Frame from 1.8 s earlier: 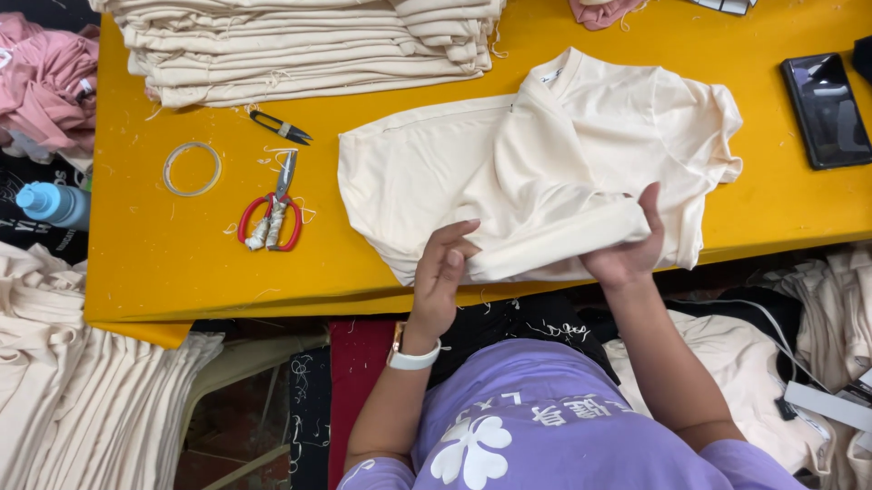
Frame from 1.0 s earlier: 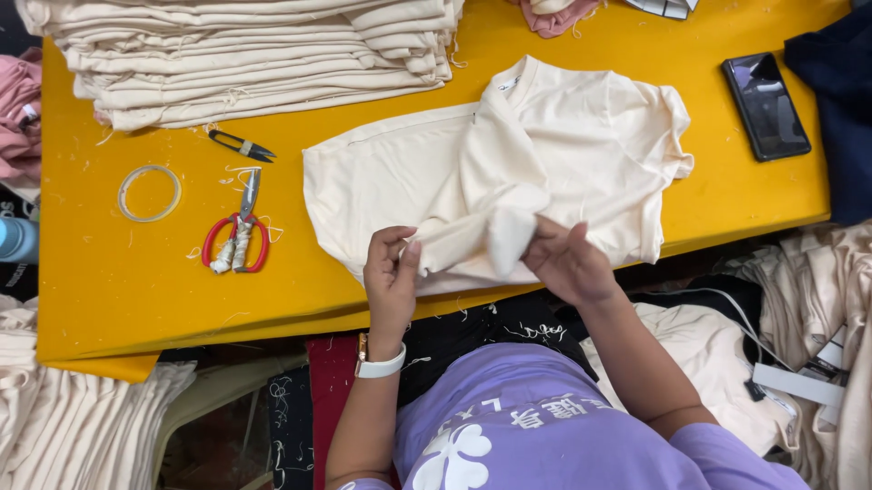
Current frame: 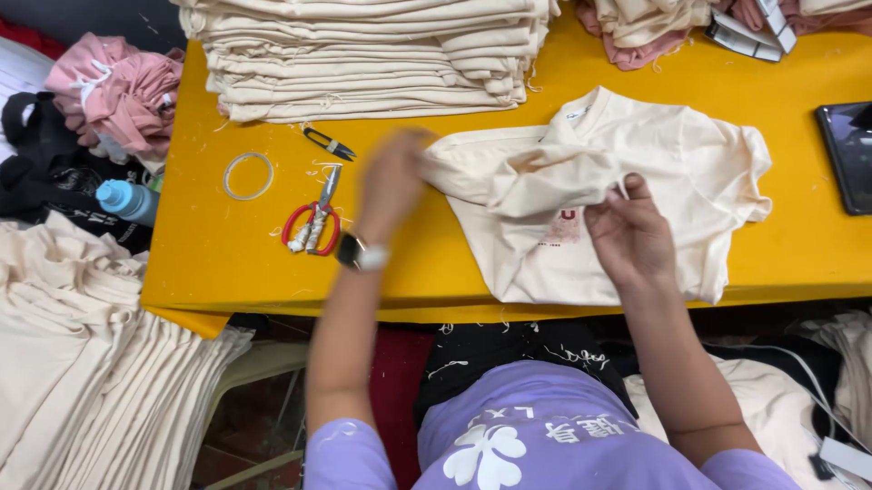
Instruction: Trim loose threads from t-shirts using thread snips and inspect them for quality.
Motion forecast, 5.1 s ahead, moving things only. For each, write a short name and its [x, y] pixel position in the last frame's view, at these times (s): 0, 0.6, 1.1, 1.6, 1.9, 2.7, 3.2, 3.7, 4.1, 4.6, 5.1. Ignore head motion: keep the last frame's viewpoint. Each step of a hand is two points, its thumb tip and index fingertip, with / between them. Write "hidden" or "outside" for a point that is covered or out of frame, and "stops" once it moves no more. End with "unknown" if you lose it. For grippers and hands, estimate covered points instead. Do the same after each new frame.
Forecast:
red-handled scissors: [317, 215] [317, 215] [317, 215] [317, 215] [318, 210] [473, 254] [478, 256] [481, 255] [475, 250] [460, 216] [449, 209]
black thread snips: [328, 143] [335, 144] [457, 219] [392, 220] stops
left hand: [417, 166]/[432, 149] [335, 147]/[328, 143] [485, 217]/[475, 199] [377, 220]/[367, 204] [317, 229]/[301, 221] [467, 289]/[463, 257] [475, 293]/[474, 263] [481, 291]/[478, 267] [478, 284]/[480, 262] [494, 223]/[479, 212] [482, 222]/[475, 207]
right hand: [611, 200]/[629, 186] [558, 211]/[576, 182] [535, 222]/[558, 183] [538, 212]/[565, 165] [505, 222]/[527, 176] [505, 228]/[526, 183] [503, 226]/[523, 182] [509, 223]/[527, 178] [514, 223]/[532, 181] [506, 229]/[525, 186] [506, 234]/[522, 192]

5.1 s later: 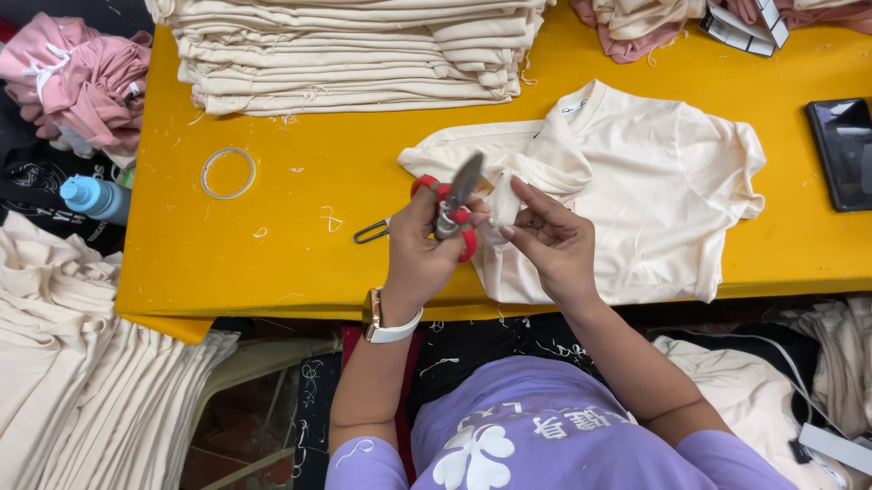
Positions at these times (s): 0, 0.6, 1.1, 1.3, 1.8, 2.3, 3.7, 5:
red-handled scissors: [450, 211] [472, 215] [454, 208] [476, 213] [453, 217] [463, 204] [467, 200] [366, 214]
left hand: [483, 223]/[475, 208] [484, 232]/[476, 216] [479, 230]/[471, 210] [485, 232]/[476, 210] [483, 234]/[464, 219] [486, 229]/[471, 207] [480, 223]/[475, 204] [356, 247]/[356, 211]

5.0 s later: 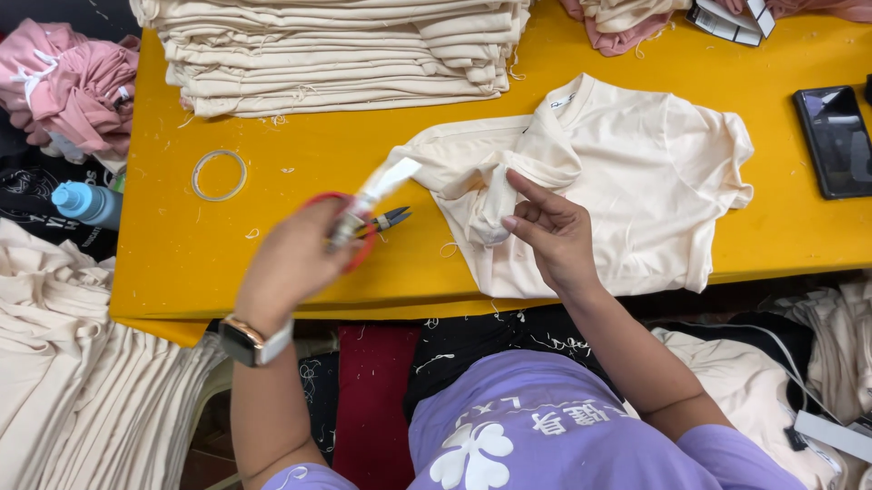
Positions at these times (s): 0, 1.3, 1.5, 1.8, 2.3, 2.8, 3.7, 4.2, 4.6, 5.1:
cream t-shirt with FUBU logo: [589, 185] [545, 233] [565, 251] [619, 175] [580, 164] [583, 161] [594, 151] [590, 150] [581, 158] [579, 157]
red-handled scissors: [357, 214] [243, 228] stops
left hand: [347, 247]/[347, 210] [120, 193]/[126, 191] [144, 119]/[152, 112] [360, 44]/outside [498, 315]/[487, 296] [482, 282]/[500, 272] [522, 269]/[502, 228] [519, 273]/[500, 230] [517, 275]/[499, 232] [390, 227]/[373, 218]

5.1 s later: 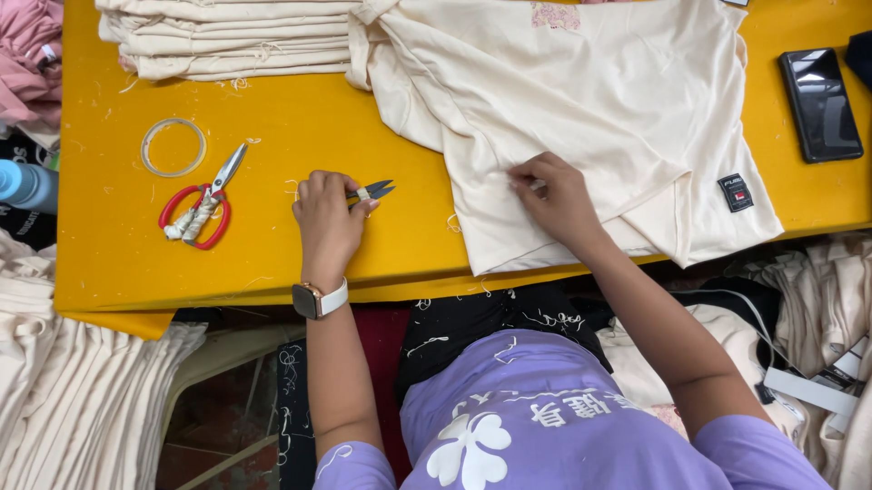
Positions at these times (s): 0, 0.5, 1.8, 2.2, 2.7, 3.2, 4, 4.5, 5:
cream t-shirt with FUBU logo: [572, 122] [568, 124] [569, 126] [565, 126] [562, 127] [561, 128] [571, 129] [583, 124] [556, 156]
black thread snips: [362, 195] [481, 175] [484, 191] [481, 193] [479, 197] [478, 198] [386, 174] [357, 209] [357, 209]
left hand: [373, 203]/[354, 193] [485, 183]/[476, 181] [496, 218]/[481, 193] [499, 210]/[479, 188] [490, 205]/[477, 193] [490, 205]/[478, 194] [392, 184]/[375, 169] [518, 215]/[503, 201] [322, 237]/[314, 235]
right hand: [514, 186]/[512, 173] [515, 180]/[514, 181] [518, 193]/[517, 190] [522, 183]/[528, 186] [511, 199]/[520, 189] [512, 198]/[514, 192] [572, 215]/[572, 215] [562, 237]/[585, 209] [721, 227]/[755, 228]

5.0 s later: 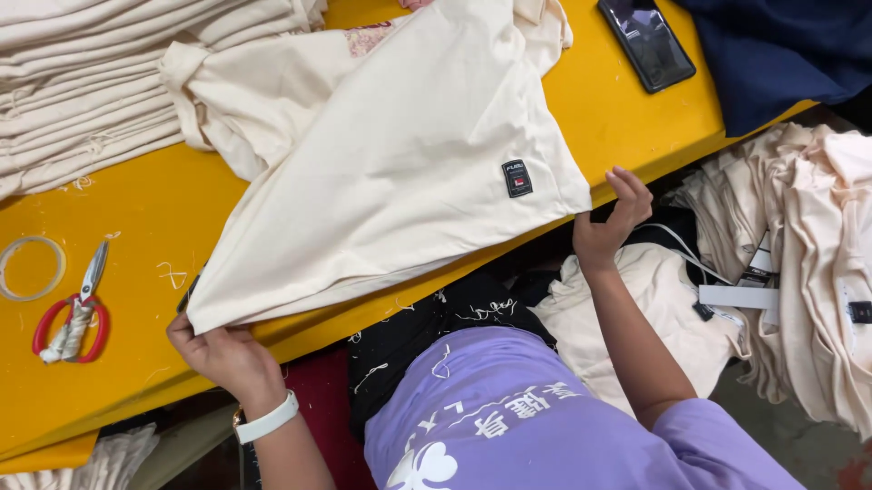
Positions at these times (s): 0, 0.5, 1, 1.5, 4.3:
cream t-shirt with FUBU logo: [402, 163] [406, 165] [407, 165] [395, 137] [410, 134]
left hand: [203, 312]/[190, 313] [230, 300]/[217, 308] [158, 285]/[147, 259] [116, 284]/[129, 262] [198, 257]/[144, 244]
right hand: [583, 181]/[606, 174] [568, 207]/[552, 193] [655, 169]/[631, 165] [658, 154]/[649, 141] [729, 121]/[730, 113]

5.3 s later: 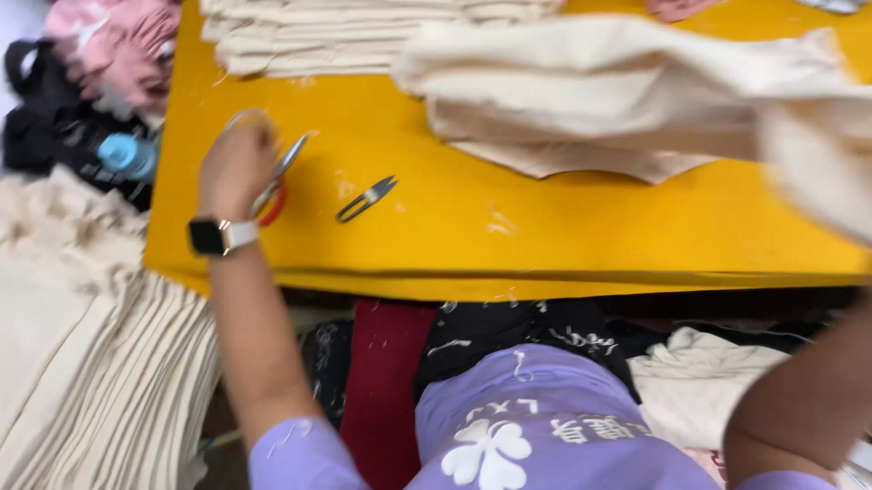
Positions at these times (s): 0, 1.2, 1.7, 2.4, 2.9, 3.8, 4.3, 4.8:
cream t-shirt with FUBU logo: [627, 98] [618, 112] [616, 113] [618, 113] [610, 114] stops
red-handled scissors: [277, 184] [629, 224] [614, 199] [604, 201] [616, 216] [558, 220] [562, 224] [586, 254]
left hand: [273, 143]/[269, 146] [637, 233]/[631, 222] [622, 218]/[620, 192] [617, 230]/[611, 205] [624, 235]/[623, 213] [529, 236]/[553, 218] [562, 251]/[567, 223] [570, 285]/[577, 252]
right hand: [851, 215]/outside [649, 235]/[686, 189] [646, 240]/[680, 194] [642, 241]/[681, 196] [632, 246]/[667, 203] [646, 241]/[686, 190] [652, 240]/[698, 190] [656, 237]/[713, 190]

